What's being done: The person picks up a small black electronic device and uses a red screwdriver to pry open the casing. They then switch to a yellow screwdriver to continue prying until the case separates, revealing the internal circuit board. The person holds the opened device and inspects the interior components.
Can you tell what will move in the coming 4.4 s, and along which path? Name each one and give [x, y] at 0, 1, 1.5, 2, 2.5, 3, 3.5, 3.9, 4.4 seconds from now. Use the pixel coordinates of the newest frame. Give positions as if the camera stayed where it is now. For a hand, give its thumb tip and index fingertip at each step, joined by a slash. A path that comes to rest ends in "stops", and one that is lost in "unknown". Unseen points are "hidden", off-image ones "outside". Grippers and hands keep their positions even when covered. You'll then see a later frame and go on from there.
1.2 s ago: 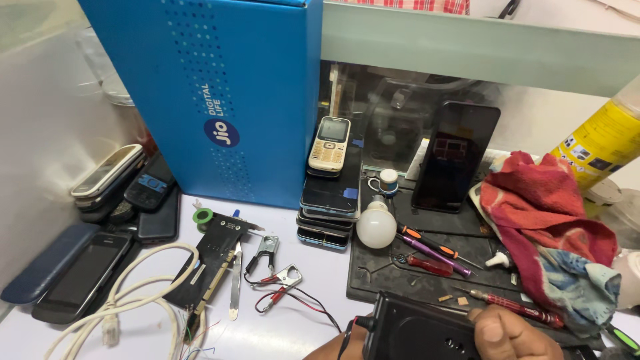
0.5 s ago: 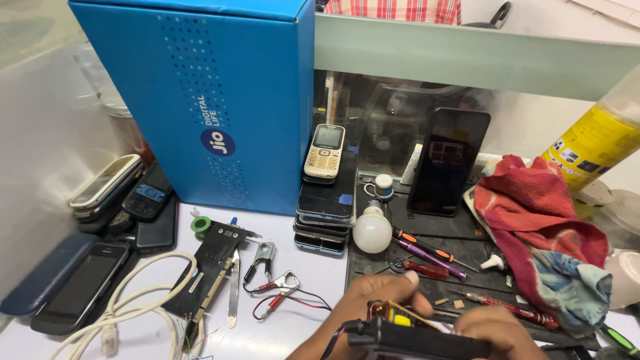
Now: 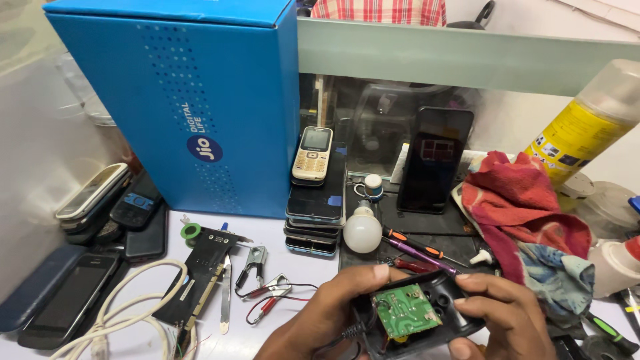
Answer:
black adapter casing with green circuit board: [415, 314] [433, 321] [417, 289] [418, 290] [411, 283] [410, 283] [417, 291] [421, 302] [420, 302]
left hand: [379, 266]/[413, 286] [399, 352]/[441, 294] [399, 293]/[420, 262] [400, 292]/[417, 264] [391, 284]/[417, 264] [382, 273]/[417, 261] [395, 274]/[421, 255] [399, 273]/[428, 267] [404, 276]/[418, 262]
right hand: [448, 332]/[465, 301] [460, 334]/[478, 312] [441, 322]/[468, 268] [427, 321]/[423, 276] [430, 315]/[435, 266] [434, 317]/[456, 252] [438, 319]/[446, 252] [455, 304]/[438, 262] [461, 308]/[433, 273]

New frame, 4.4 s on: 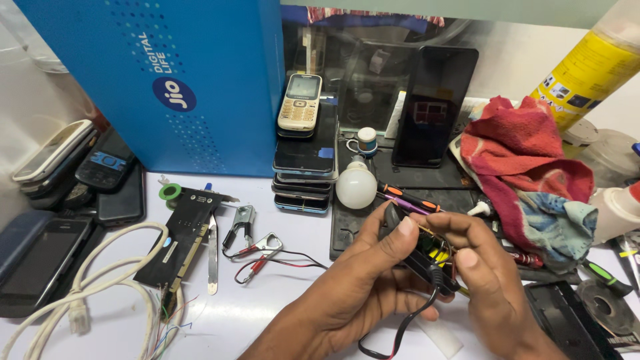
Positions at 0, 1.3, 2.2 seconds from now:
black adapter casing with green circuit board: [420, 250] [426, 245] [447, 249]
left hand: [405, 220]/[418, 209] [449, 286]/[407, 192] [463, 314]/[435, 188]
right hand: [466, 253]/[433, 222] [460, 277]/[436, 207] [459, 295]/[471, 202]

